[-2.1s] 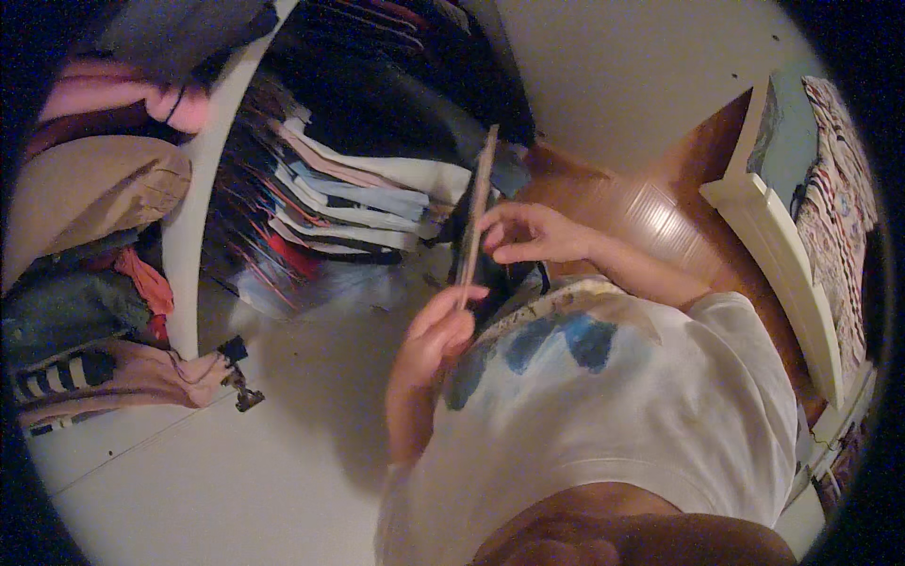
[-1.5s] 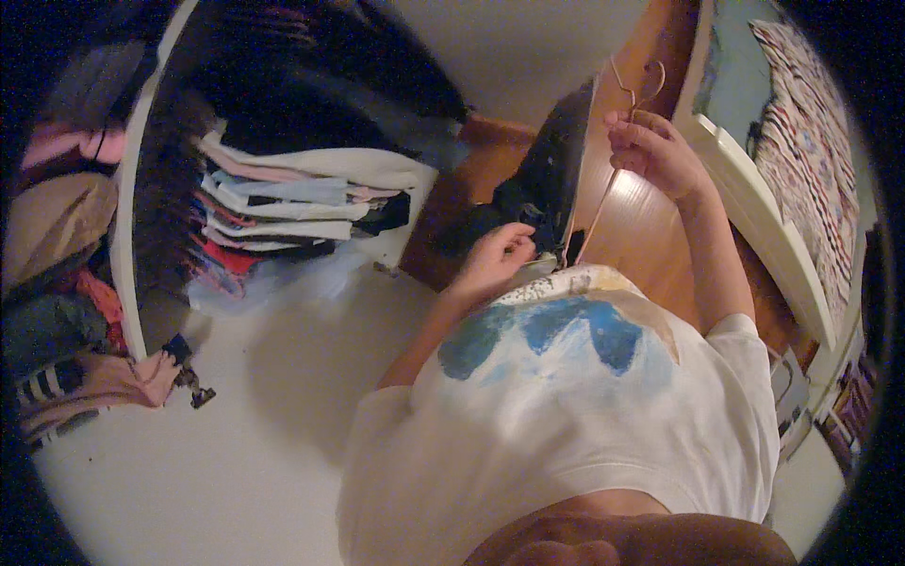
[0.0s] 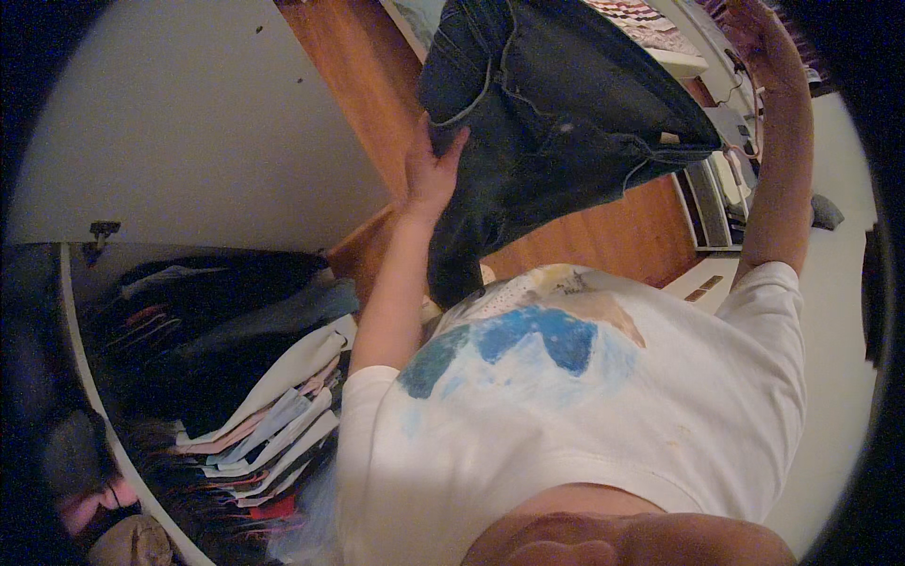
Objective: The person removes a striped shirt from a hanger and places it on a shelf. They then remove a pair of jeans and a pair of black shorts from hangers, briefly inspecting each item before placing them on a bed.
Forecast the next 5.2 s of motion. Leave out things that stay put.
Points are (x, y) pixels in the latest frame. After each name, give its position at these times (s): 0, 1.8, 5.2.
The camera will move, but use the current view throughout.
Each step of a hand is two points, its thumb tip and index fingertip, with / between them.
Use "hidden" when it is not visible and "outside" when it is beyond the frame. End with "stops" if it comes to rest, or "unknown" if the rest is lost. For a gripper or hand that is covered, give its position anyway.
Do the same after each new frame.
left hand: (466, 131)/(442, 109) (437, 138)/(428, 137) (462, 215)/(458, 210)

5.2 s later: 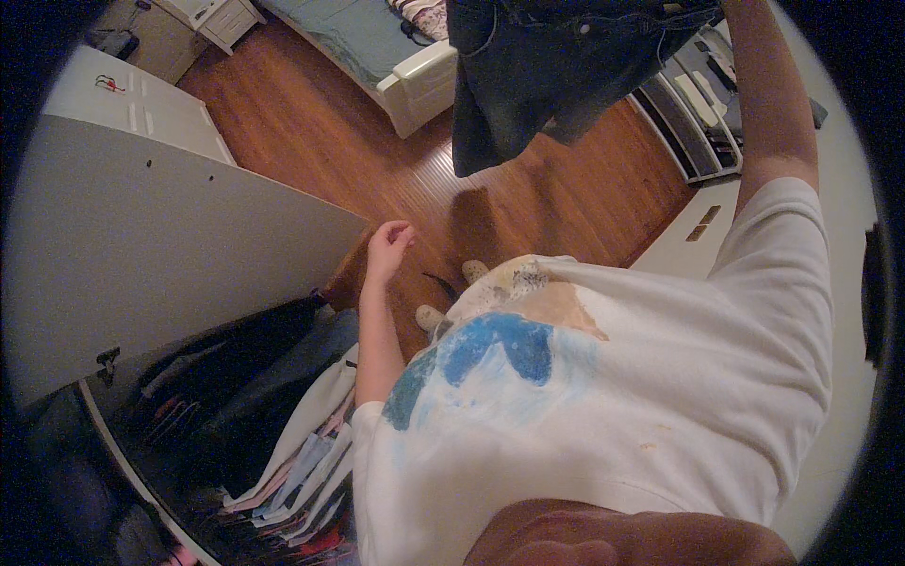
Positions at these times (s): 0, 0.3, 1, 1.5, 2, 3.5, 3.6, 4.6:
dark blue jeans: hidden hidden (395, 303) (360, 348) (329, 318) (314, 368) (314, 370) (267, 381)
pink clothes hanger: hidden hidden (271, 394) (246, 435) (241, 322) (251, 409) (251, 414) (177, 443)
left hand: (410, 230)/(407, 225) (389, 218)/(376, 207) (301, 334)/(303, 343) (259, 385)/(255, 388) (183, 432)/(184, 427) (180, 396)/(166, 404) (181, 401)/(170, 411) (278, 444)/(271, 449)

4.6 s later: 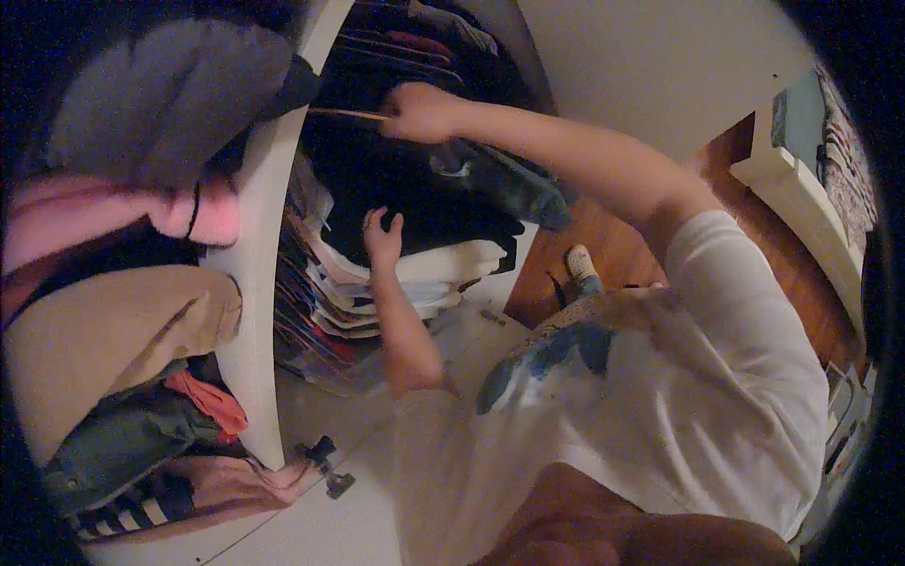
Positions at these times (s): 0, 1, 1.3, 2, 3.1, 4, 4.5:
dark blue jeans: (488, 173) (449, 164) (480, 172) (451, 175) stops
pink clothes hanger: (346, 113) (325, 85) (332, 131) stops
left hand: (399, 217)/(384, 209) (398, 216)/(370, 210) (432, 204)/(401, 195) (394, 124)/(391, 126) (323, 205)/(296, 208) (279, 197)/(278, 196) (285, 178)/(279, 166)
right hand: (384, 130)/(396, 124) (352, 114)/(378, 112) (427, 130)/(433, 107) (686, 305)/(685, 303) (624, 276)/(624, 273) (639, 286)/(634, 282) (661, 296)/(659, 288)

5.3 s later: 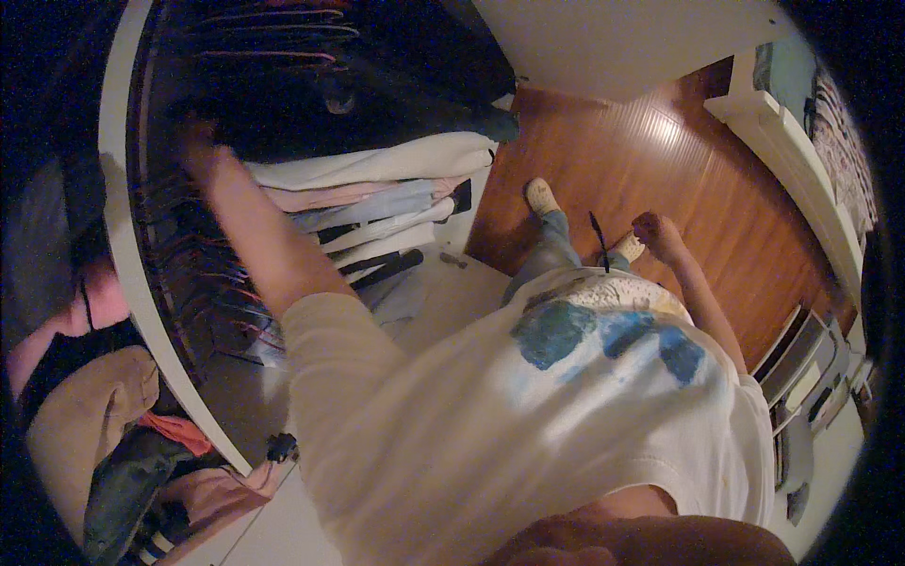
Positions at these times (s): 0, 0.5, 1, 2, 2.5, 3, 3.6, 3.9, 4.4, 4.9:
black pants: (339, 136) (437, 155) (706, 199) (811, 318) (836, 321) (858, 378) hidden hidden hidden hidden
gray-blue clothes hanger: hidden (416, 167) (804, 197) hidden hidden hidden hidden hidden hidden hidden
left hand: (178, 124)/(184, 114) (477, 178)/(481, 179) (715, 266)/(714, 256) (822, 385)/(844, 369) (845, 263)/(845, 254) (853, 240)/(850, 237) unknown
right hand: (637, 229)/(636, 228) (639, 212)/(637, 198) (800, 213)/(790, 204) unknown

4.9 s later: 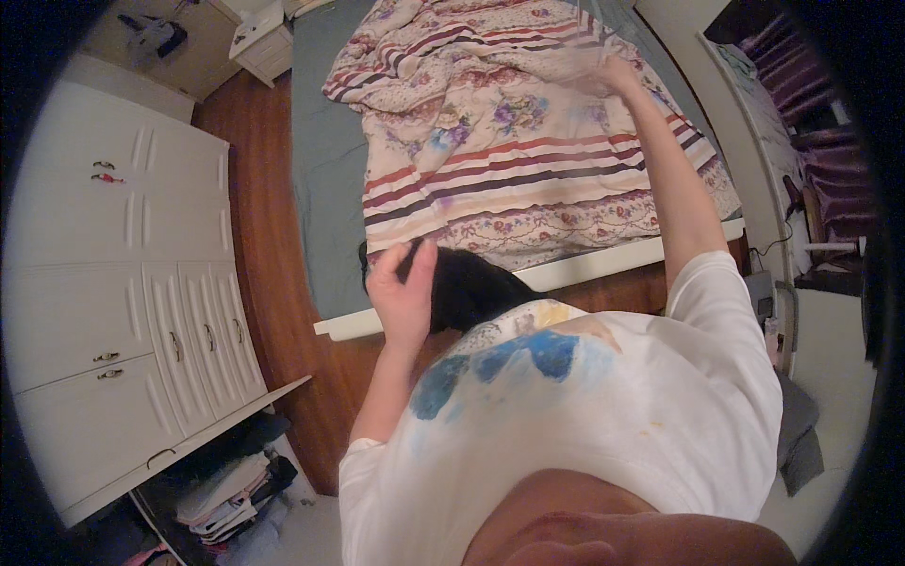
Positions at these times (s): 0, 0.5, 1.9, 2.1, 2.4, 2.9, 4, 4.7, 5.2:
black pants: (467, 287) (470, 208) hidden (313, 157) (274, 147) (425, 191) (432, 208) (428, 218) (436, 207)
left hand: (433, 246)/(430, 261) (444, 189)/(422, 143) unknown
right hand: (570, 63)/(588, 61) (465, 178)/(468, 154) unknown

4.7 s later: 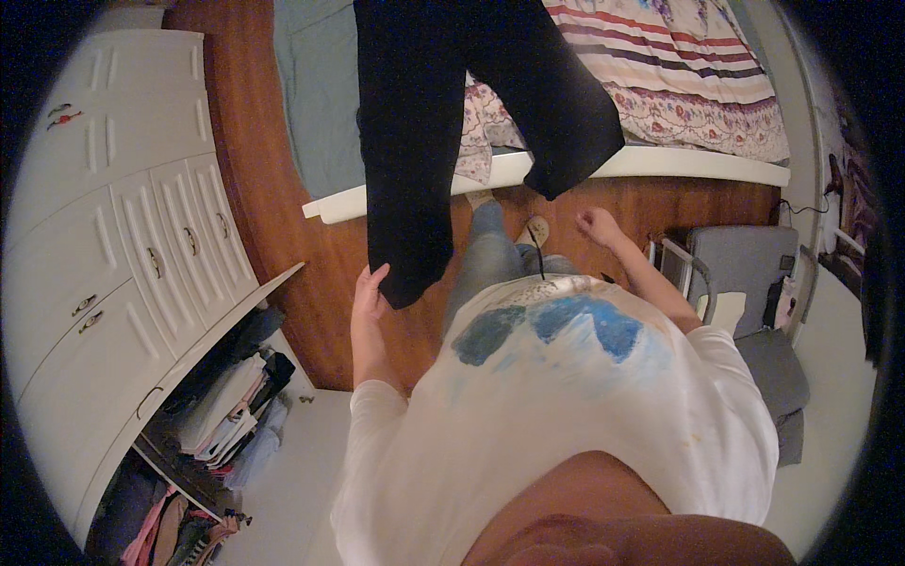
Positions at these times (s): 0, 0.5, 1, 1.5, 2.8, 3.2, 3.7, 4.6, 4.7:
black pants: (452, 71) (464, 60) (464, 60) (473, 55) (449, 31) (455, 57) (488, 124) (513, 187) (512, 200)
left hand: (385, 264)/(391, 258) (398, 285)/(399, 284) (509, 219)/(503, 216) (565, 169)/(560, 165) (544, 102)/(546, 102) (577, 208)/(566, 198) (535, 163)/(510, 135) (538, 256)/(529, 246) (528, 256)/(506, 246)
right hand: (574, 220)/(581, 224) (601, 230)/(606, 232) (606, 250)/(609, 253) (608, 275)/(606, 279) (538, 201)/(541, 204) (537, 71)/(524, 78) (532, 221)/(525, 209) (539, 239)/(555, 229) (516, 272)/(519, 250)

